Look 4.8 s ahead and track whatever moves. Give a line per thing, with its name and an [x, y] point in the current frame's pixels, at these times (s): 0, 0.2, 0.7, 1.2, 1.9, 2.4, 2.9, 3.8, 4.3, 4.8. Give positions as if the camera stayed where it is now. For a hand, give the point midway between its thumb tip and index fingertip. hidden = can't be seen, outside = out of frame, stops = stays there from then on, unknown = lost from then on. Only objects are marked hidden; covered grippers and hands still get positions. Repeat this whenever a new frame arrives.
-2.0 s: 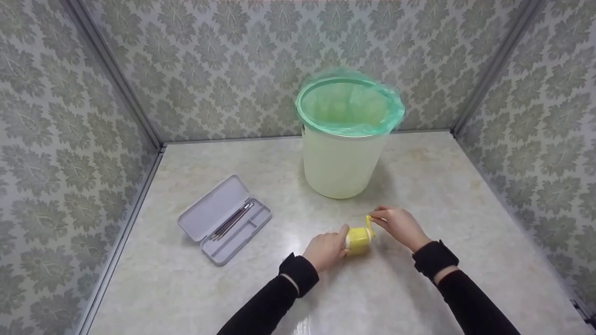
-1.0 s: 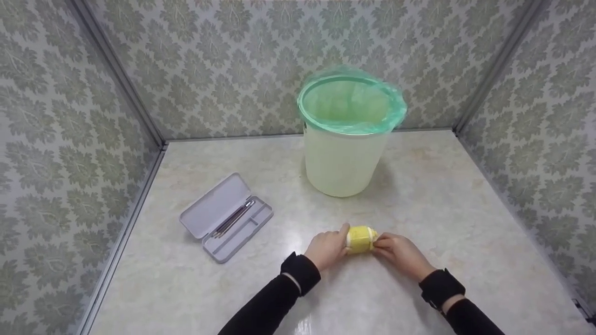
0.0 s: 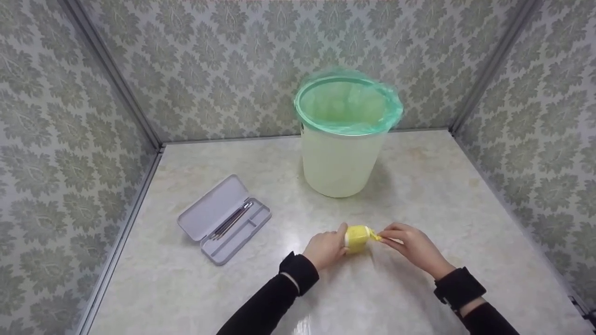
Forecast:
right hand: [373, 238] [373, 229] [364, 215] [361, 221] [365, 241] [365, 242] [364, 240] [364, 245] [369, 251] [375, 240]

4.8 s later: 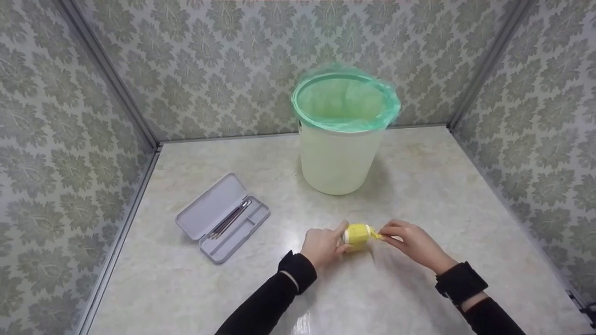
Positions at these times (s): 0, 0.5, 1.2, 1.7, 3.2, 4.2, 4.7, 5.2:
right hand: [373, 237] [372, 225] [370, 217] [368, 214] [364, 242] [370, 220] [361, 214] [365, 229]

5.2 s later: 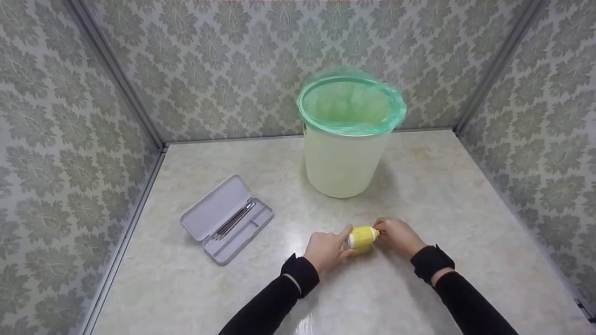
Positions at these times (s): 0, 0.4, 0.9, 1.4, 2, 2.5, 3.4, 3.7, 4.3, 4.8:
right hand: [369, 233] [369, 243] [371, 251] [379, 243] [371, 218] [365, 218] [370, 249] [376, 251] [377, 229] [368, 216]

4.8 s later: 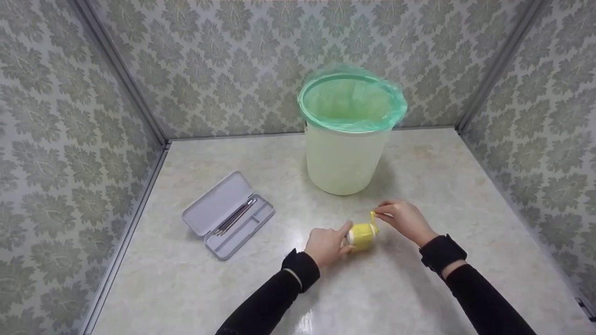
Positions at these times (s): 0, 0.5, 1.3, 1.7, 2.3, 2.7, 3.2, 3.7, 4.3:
left hand: [347, 234] [347, 233] [347, 233] [347, 234] [342, 235] [330, 238] stops
right hand: [368, 213] [365, 218] [371, 238] [373, 238] [367, 229] [356, 230] [352, 233] stops

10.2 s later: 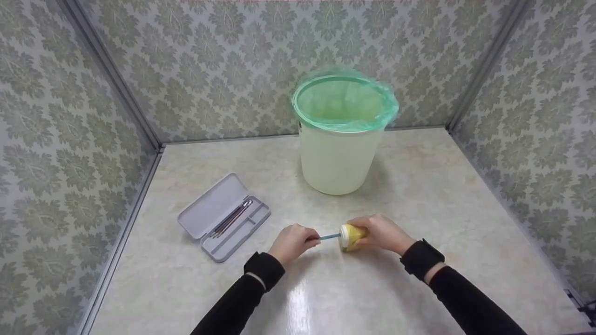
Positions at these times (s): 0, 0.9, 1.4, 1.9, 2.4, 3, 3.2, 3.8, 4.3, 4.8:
blue-green pencil: [321, 238] [312, 240] [310, 238] [313, 231] [314, 228] [312, 220] [311, 219] [311, 216] [314, 216] [320, 217]
left hand: [315, 240] [301, 243] [298, 242] [301, 238] [303, 238] [304, 232] [303, 232] [303, 230] [307, 230] [312, 230]
right hand: [345, 234] [344, 234] [345, 233] [344, 234] [346, 232] [346, 231] [345, 232] [344, 231] [330, 224] [313, 220]

